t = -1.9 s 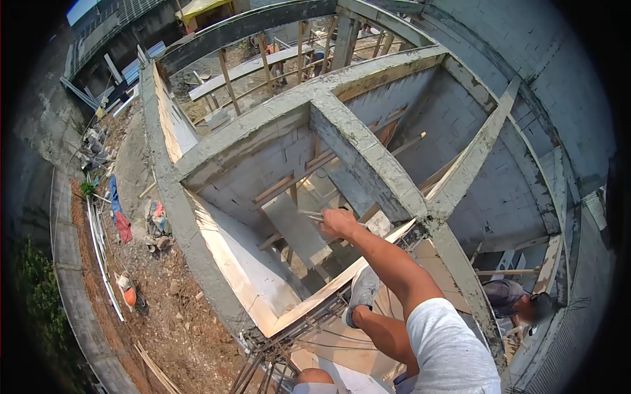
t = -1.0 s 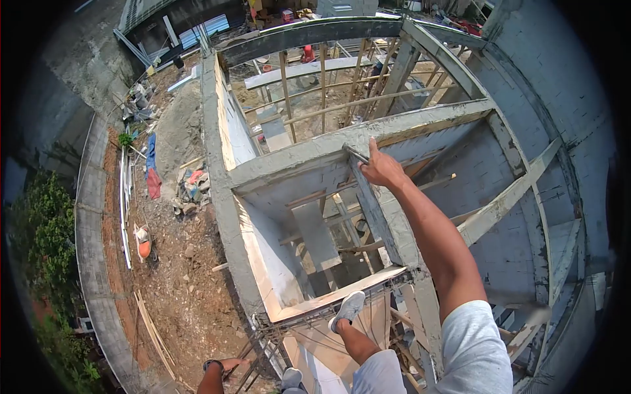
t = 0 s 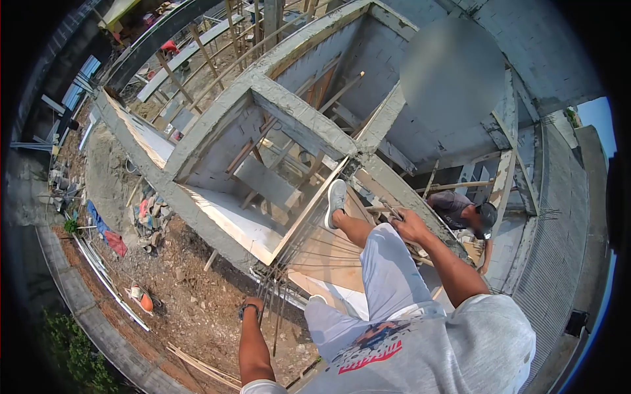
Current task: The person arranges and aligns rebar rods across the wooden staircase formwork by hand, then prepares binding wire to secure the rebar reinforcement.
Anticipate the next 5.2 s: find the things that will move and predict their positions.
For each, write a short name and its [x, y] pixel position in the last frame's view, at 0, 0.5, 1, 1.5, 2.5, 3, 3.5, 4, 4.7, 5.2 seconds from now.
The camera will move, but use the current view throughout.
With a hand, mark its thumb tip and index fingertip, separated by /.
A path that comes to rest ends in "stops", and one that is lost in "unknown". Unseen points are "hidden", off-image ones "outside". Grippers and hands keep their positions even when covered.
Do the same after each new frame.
metal pincer pliers: [394, 213] [336, 152] [321, 142] [316, 120] [317, 118] [317, 112] [301, 105] [280, 128] [273, 173] [287, 175]
few thin strands of tie wire: hidden hidden hidden hidden [313, 100] hidden hidden hidden [268, 198] [280, 192]
left hand: [257, 305]/[257, 308] [261, 310]/[258, 317] [258, 307]/[257, 317] [260, 304]/[260, 311] [257, 302]/[250, 310] [319, 204]/[306, 214] [318, 198]/[319, 215] [318, 191]/[319, 207] [319, 193]/[320, 205] [320, 200]/[322, 212]
right hand: [389, 221]/[393, 219] [337, 148]/[342, 148] [322, 138]/[327, 138] [309, 117]/[317, 116] [315, 119]/[321, 119] [314, 114]/[318, 112] [303, 106]/[300, 103] [286, 135]/[289, 133] [285, 175]/[284, 171] [295, 173]/[294, 171]

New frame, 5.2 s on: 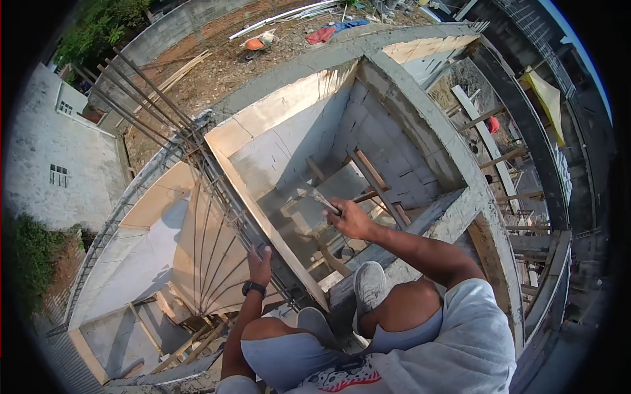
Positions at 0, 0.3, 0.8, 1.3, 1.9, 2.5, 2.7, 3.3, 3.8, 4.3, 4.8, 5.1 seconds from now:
metal pincer pliers: [326, 204] [320, 228] [385, 220] [447, 238] [446, 241] stops
few thin strands of tie wire: [299, 174] [297, 214] [348, 203] [348, 194] [335, 184] [311, 181] [314, 186] [304, 175] [299, 165] [306, 172] [307, 166] [315, 169]
left hand: [269, 249]/[252, 245] [274, 200]/[271, 197] [312, 160]/[311, 184] [318, 143]/[322, 172] [302, 129]/[315, 168] [297, 133]/[317, 175] [299, 135]/[318, 180] [302, 137]/[323, 181] [316, 142]/[334, 189] [319, 144]/[338, 197] [325, 145]/[342, 193] [332, 148]/[347, 196]
right hand: [326, 213]/[330, 214] [331, 236]/[330, 231] [388, 228]/[391, 228] [442, 241]/[452, 241] [490, 219]/[477, 204] unknown

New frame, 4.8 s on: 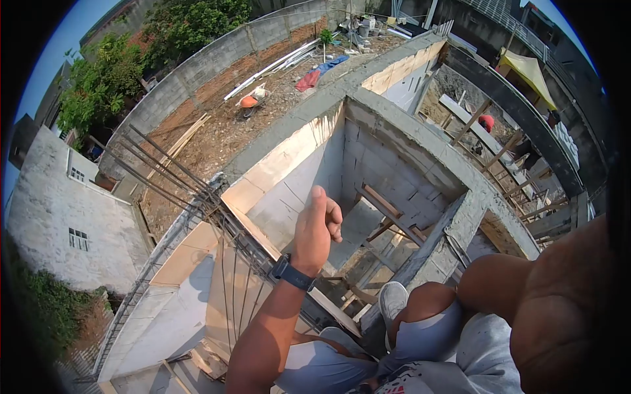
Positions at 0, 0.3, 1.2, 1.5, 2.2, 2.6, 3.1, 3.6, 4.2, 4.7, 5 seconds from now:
few thin strands of tie wire: [304, 205] [310, 206] [352, 207] [370, 196] [373, 188] [375, 181] [424, 136] [379, 169] [368, 153] hidden hidden
bundle of dark binding wire: hidden hidden hidden hidden hidden hidden hidden [516, 191] [434, 135] [461, 229] [435, 256]
left hand: [312, 186]/[336, 220] [318, 187]/[340, 222] [311, 178]/[336, 197] [344, 183]/[353, 195] [380, 182]/[387, 198] [387, 183]/[383, 194] [433, 143]/[429, 148] [390, 185]/[383, 194] [401, 171]/[390, 171] [436, 233]/[430, 229] [418, 253]/[417, 243]

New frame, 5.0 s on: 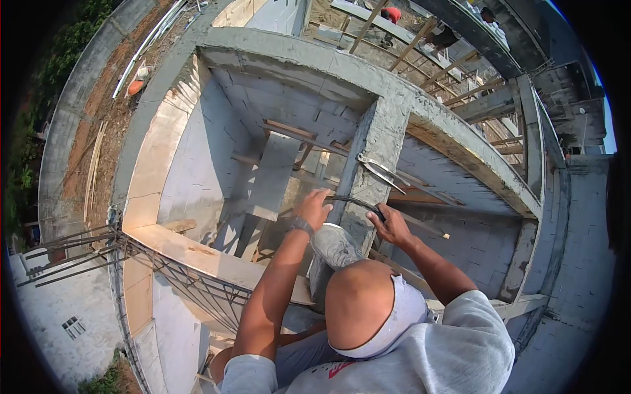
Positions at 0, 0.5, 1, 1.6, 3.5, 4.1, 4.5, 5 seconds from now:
few thin strands of tie wire: hidden hidden hidden hidden hidden [149, 343] [120, 350] [98, 346]
bundle of dark binding wire: [353, 201] [355, 201] [360, 204] [327, 194] [331, 204] hidden hidden hidden
left hand: [330, 203]/[326, 191] [357, 205]/[343, 202] [360, 201]/[345, 204] [366, 202]/[356, 198] [339, 175]/[348, 186] [103, 340]/[105, 324] [105, 353]/[113, 343] [99, 346]/[116, 340]
right hand: [370, 215]/[379, 215] [368, 210]/[372, 207] [372, 210]/[375, 207] [339, 206]/[341, 202] [446, 76]/[439, 52] [161, 356]/[166, 348] [211, 324]/[203, 315] [79, 350]/[79, 340]

